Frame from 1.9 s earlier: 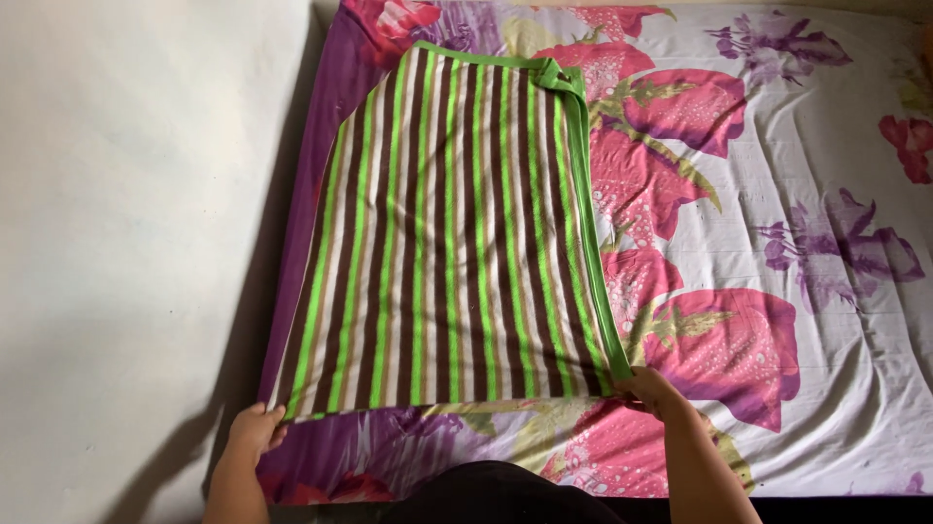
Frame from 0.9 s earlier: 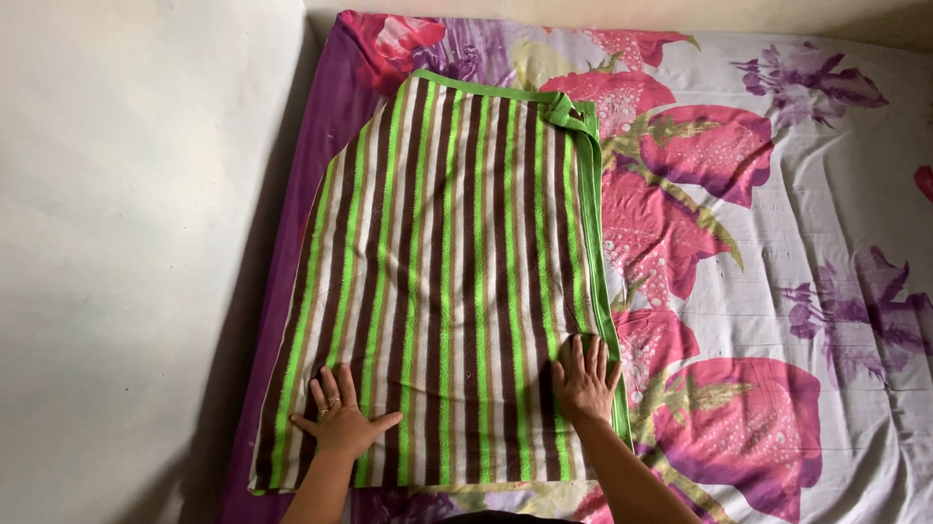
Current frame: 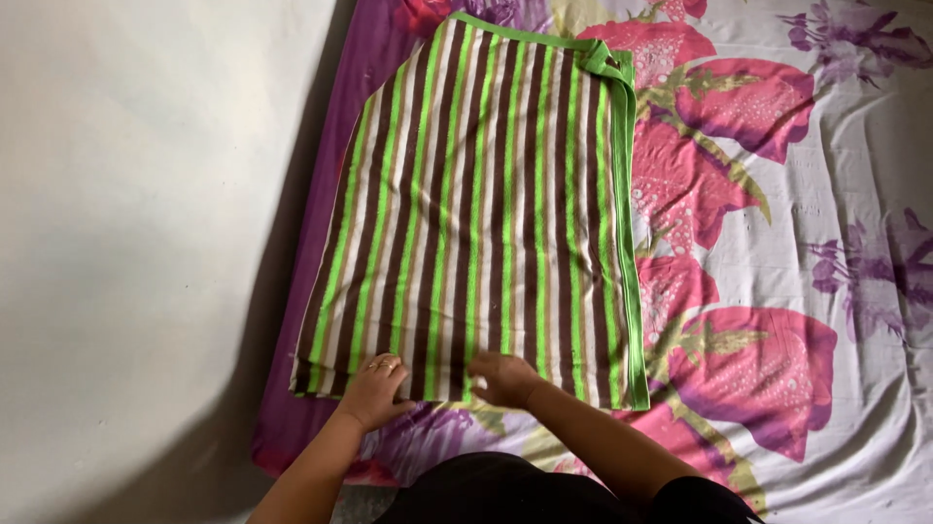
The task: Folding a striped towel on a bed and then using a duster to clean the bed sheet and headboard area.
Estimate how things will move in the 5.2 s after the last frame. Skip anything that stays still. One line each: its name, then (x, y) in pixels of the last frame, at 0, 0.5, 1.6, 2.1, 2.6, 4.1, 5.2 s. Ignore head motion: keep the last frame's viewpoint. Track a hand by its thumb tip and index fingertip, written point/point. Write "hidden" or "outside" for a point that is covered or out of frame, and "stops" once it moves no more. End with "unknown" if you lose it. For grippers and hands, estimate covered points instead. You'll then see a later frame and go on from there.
green, brown and white striped towel: (481, 211) (489, 211) (497, 225) (500, 210) (506, 203) (480, 184) (480, 184)
left hand: (415, 405)/(403, 370) (394, 413)/(395, 408) (398, 212)/(384, 190) (389, 122)/(363, 124) (481, 159)/(472, 156) (464, 211)/(442, 186) (456, 212)/(435, 187)
right hand: (475, 382)/(473, 369) (483, 413)/(486, 414) (472, 225)/(488, 192) (472, 231)/(488, 198) (471, 234)/(487, 201) (553, 182)/(573, 159) (581, 160)/(600, 137)

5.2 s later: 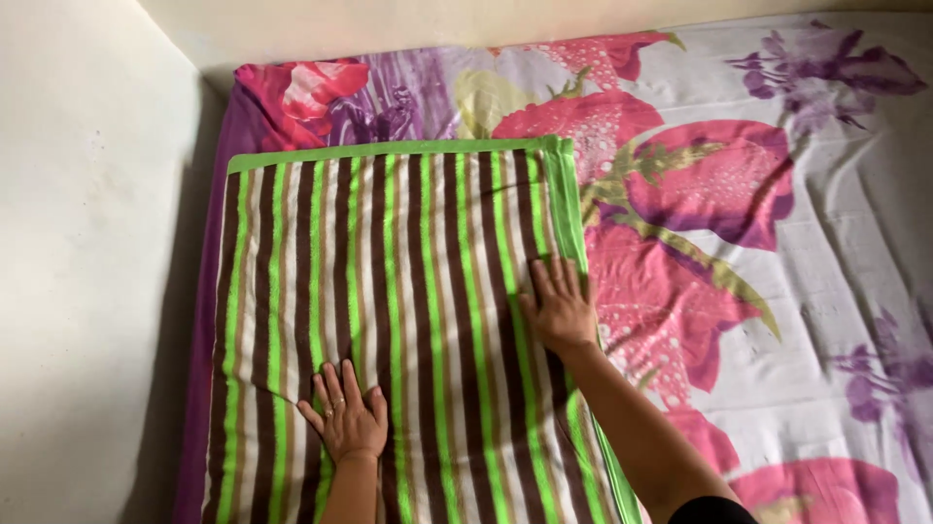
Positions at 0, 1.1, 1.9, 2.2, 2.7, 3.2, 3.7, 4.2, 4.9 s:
green, brown and white striped towel: (401, 349) (385, 397) (377, 398) (387, 394) (383, 380) (396, 391) (398, 391) (397, 377) (409, 376)
left hand: (376, 388)/(344, 361) outside outside outside outside outside outside outside outside
right hand: (521, 297)/(539, 260) outside outside outside outside outside outside outside outside

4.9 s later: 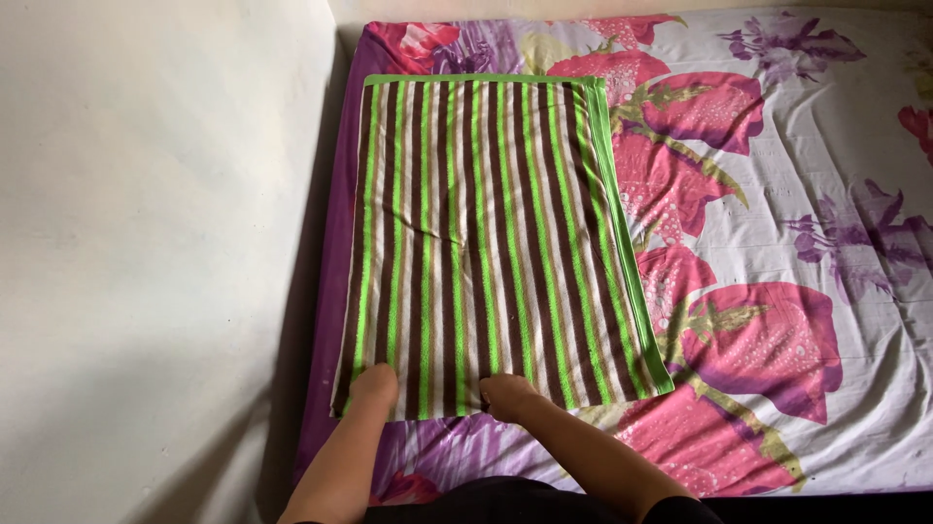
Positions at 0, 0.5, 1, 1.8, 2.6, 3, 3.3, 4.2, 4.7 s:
green, brown and white striped towel: (488, 230) (482, 222) (485, 215) (488, 199) stops
left hand: (384, 382)/(384, 384) (378, 397)/(366, 388) (354, 366)/(335, 363) (407, 294)/(383, 272) (456, 296)/(402, 267) (455, 296)/(402, 267) (456, 297)/(403, 269) (485, 260)/(453, 222) (485, 263)/(450, 224)
right hand: (490, 409)/(489, 401) (493, 408)/(489, 401) (527, 325)/(525, 309) (463, 317)/(478, 280) (449, 226)/(452, 204) (446, 225)/(443, 197) (436, 228)/(436, 205) (569, 222)/(591, 206) (537, 210)/(550, 190)

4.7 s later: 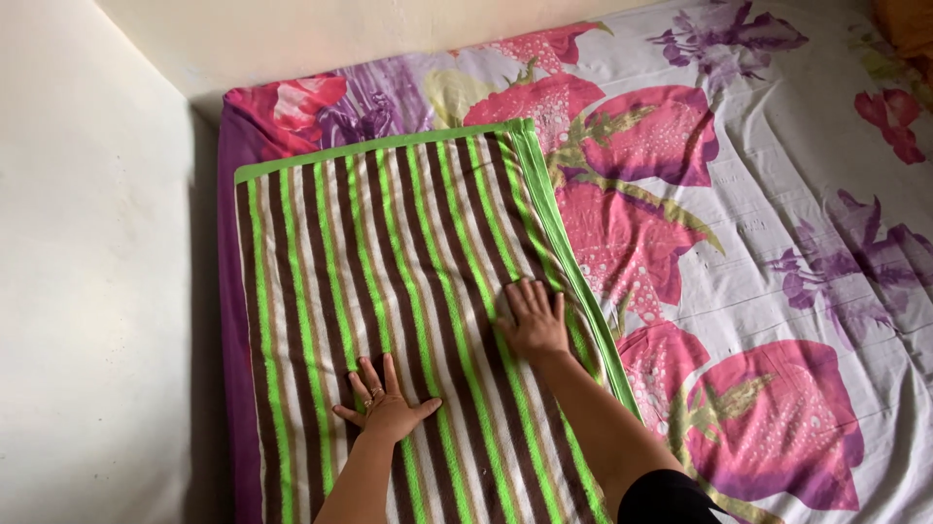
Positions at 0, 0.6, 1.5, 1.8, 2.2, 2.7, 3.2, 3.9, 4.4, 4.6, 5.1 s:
green, brown and white striped towel: (417, 335) (417, 335) (395, 392) (386, 382) (365, 308) stops
left hand: (438, 401)/(384, 353) (434, 480)/(395, 436) outside outside outside outside/(660, 514) outside/(680, 465) outside outside outside outside
right hand: (492, 323)/(503, 287) (589, 444)/(616, 408) (639, 520)/(660, 491) (656, 504)/(647, 499) outside outside outside/(893, 514) outside outside outside outside

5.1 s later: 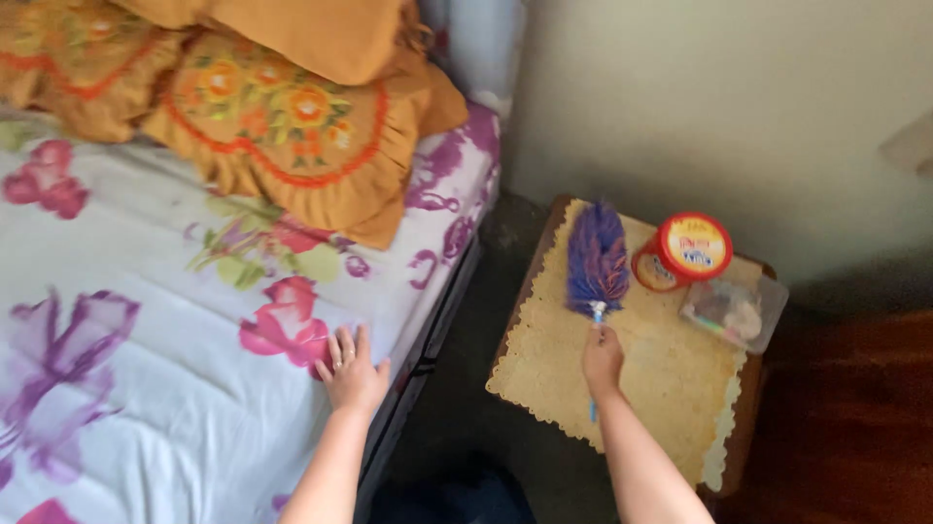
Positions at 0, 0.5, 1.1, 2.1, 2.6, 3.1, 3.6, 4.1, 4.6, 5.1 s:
purple-blue yarn duster: (596, 274) (328, 379) (293, 332) (228, 288) (239, 284) (239, 284) (256, 275) (263, 286) (275, 289) (275, 288)
long orange embroidered bolster pillow: (284, 26) (284, 26) (284, 26) (284, 26) (284, 26) outside outside outside outside outside
left hand: (385, 362)/(360, 326) (290, 447)/(242, 433) (277, 451)/(258, 441) (287, 300)/(253, 280) (355, 248)/(336, 207) (352, 260)/(344, 230) (331, 275)/(305, 250) (319, 275)/(293, 259) (323, 287)/(301, 278) (324, 290)/(305, 280)
right hand: (589, 329)/(593, 332) (396, 424)/(400, 426) (359, 376)/(362, 381) (392, 228)/(391, 230) (417, 176)/(434, 180) (385, 123)/(406, 70) (384, 98)/(362, 34) (363, 79)/(362, 27) (314, 77)/outside (365, 128)/(330, 48)

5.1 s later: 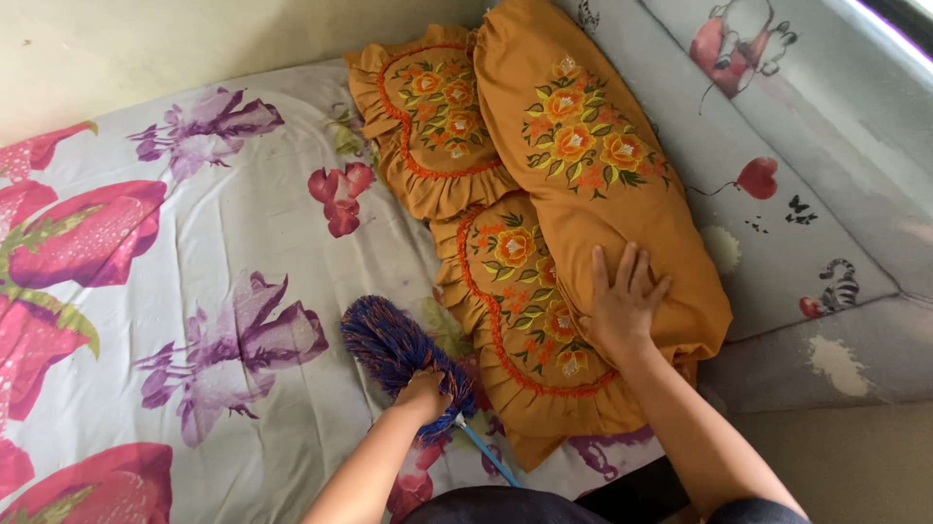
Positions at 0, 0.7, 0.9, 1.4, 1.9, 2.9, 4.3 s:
purple-blue yarn duster: (417, 373) (423, 369) (423, 370) (428, 368) (434, 376) (361, 408) (281, 503)
left hand: (449, 397)/(440, 371) (446, 389)/(438, 356) (432, 367)/(404, 328) (419, 344)/(369, 317) (413, 344)/(376, 323) (357, 465)/(324, 440) outside
right hand: (584, 315)/(603, 246) (576, 296)/(581, 255) (515, 299)/(525, 260) (461, 230)/(475, 184) (450, 277)/(448, 247) (447, 430)/(440, 421) (385, 502)/(378, 499)

